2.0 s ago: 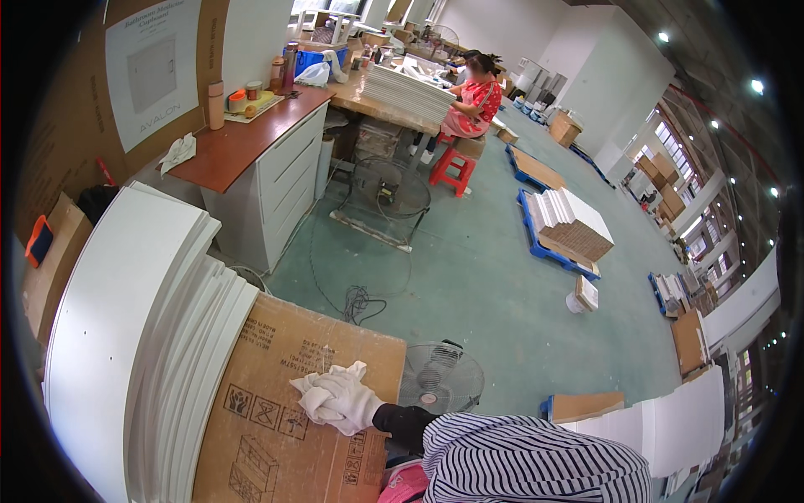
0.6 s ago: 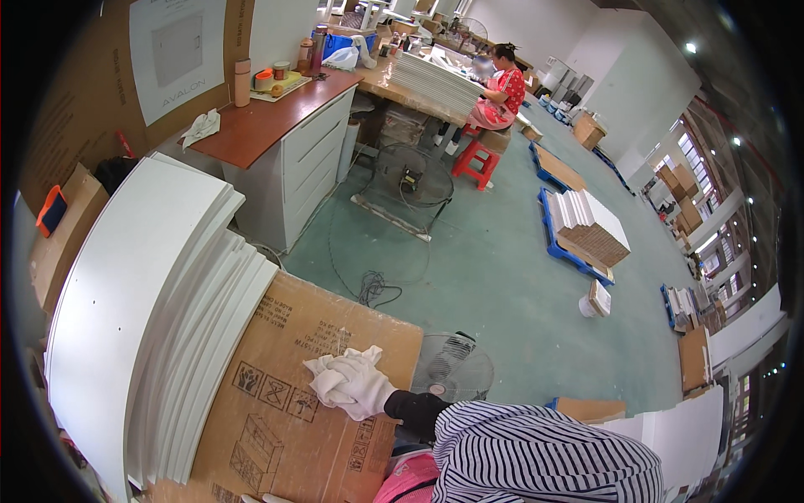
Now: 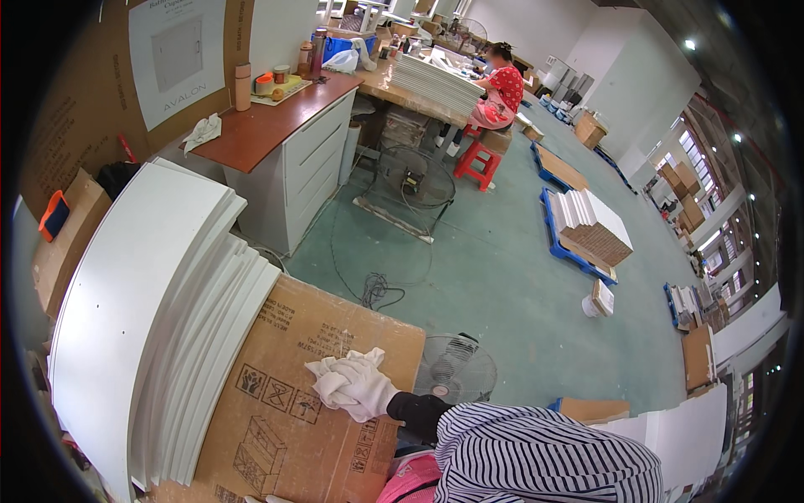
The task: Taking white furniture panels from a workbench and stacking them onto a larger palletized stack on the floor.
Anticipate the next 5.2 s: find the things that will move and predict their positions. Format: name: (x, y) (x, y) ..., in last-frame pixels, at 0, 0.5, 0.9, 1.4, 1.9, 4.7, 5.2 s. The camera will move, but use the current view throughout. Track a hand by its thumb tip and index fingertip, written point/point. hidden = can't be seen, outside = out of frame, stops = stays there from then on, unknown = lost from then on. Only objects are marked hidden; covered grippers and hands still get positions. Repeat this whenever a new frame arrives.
white cloth rag: (340, 376) (340, 376) (342, 378) (344, 375) (337, 375) outside outside
left hand: (268, 498)/(246, 499) (268, 497)/(247, 499) (269, 498)/(248, 500) (268, 500)/(247, 501) (274, 492)/(252, 495) outside outside
right hand: (336, 398)/(331, 385) (338, 401)/(329, 381) (338, 400)/(330, 383) (337, 406)/(330, 392) (337, 391)/(328, 375) (275, 449)/(265, 453) (381, 501)/outside

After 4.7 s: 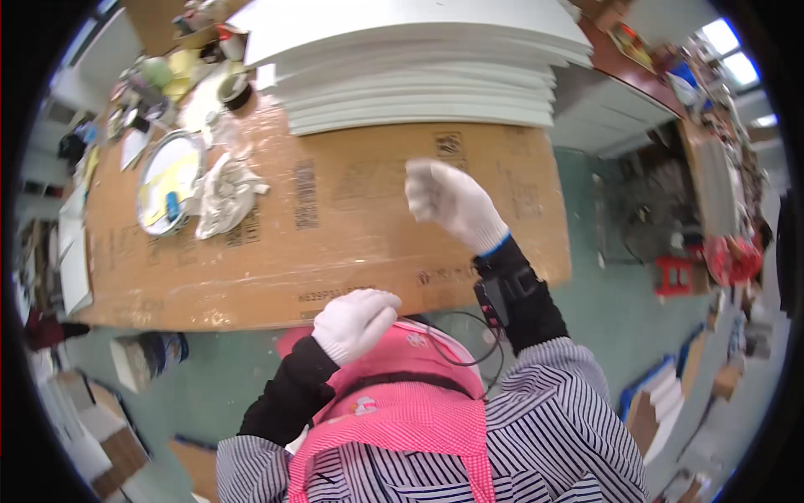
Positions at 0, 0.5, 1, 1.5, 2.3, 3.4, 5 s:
bunch of white furniture panels: (415, 13) (415, 13) (415, 13) (415, 13) (448, 34) (450, 165) (425, 181)
left hand: (385, 314)/(389, 303) (302, 425)/(304, 429) (236, 342)/(247, 321) (207, 58)/(223, 60) (300, 43)/(291, 41) (237, 183)/(242, 175) (297, 218)/(284, 205)
right hand: (437, 178)/(417, 173) (391, 319)/(369, 294) (414, 242)/(412, 226) (602, 51)/(605, 58) (580, 31)/(573, 39) (636, 157)/(627, 144) (598, 163)/(586, 152)

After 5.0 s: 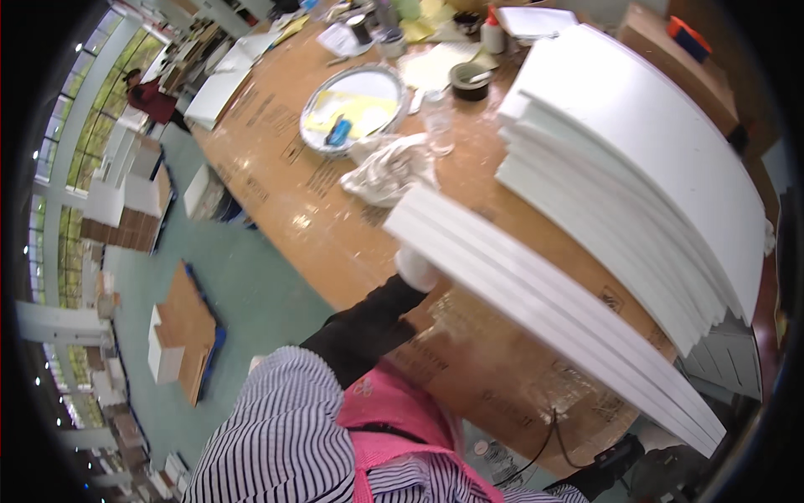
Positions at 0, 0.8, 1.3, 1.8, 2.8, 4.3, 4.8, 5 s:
bunch of white furniture panels: (565, 314) (218, 267) (163, 297) (160, 373) outside outside stops
left hand: (447, 252)/(446, 230) (174, 316)/(181, 318) (165, 387)/(180, 384) (194, 448)/(208, 443) outside outside outside outside
right hand: (682, 418)/(684, 399) (335, 129)/(356, 122) (166, 171)/(176, 171) (124, 301)/(133, 305) (177, 465)/(188, 463) (189, 472)/(198, 469) (203, 466)/(216, 474) (206, 471)/(218, 479)

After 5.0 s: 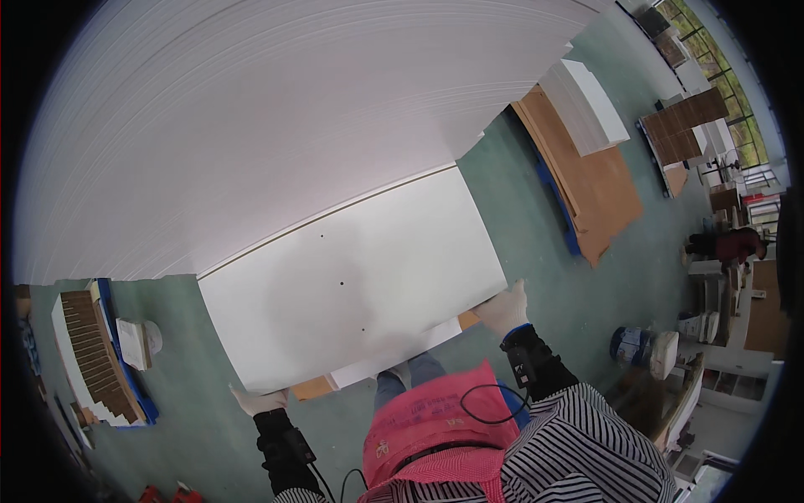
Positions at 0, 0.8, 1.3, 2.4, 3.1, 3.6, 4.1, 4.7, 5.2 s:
bunch of white furniture panels: (342, 283) (344, 282) (344, 282) (353, 277) (402, 289) (402, 289) (402, 289) hidden hidden
blue plastic stool with white cushion: (515, 405) (515, 405) (515, 405) (515, 405) (515, 405) (515, 405) (570, 444) (536, 460) (532, 460)
left hand: (234, 387)/(255, 364) (224, 337)/(238, 337) (222, 338)/(237, 340) (244, 349)/(255, 345) (290, 401)/(289, 394) (457, 286)/(453, 290) (414, 260)/(411, 264) (587, 315)/(581, 315) (620, 393)/(618, 392)
right hand: (517, 273)/(478, 270) (489, 239)/(490, 255) (488, 231)/(491, 252) (495, 271)/(473, 279) (533, 442)/(524, 447) (534, 452)/(530, 460) (542, 443)/(532, 447) (535, 456)/(523, 460) (544, 465)/(529, 465)

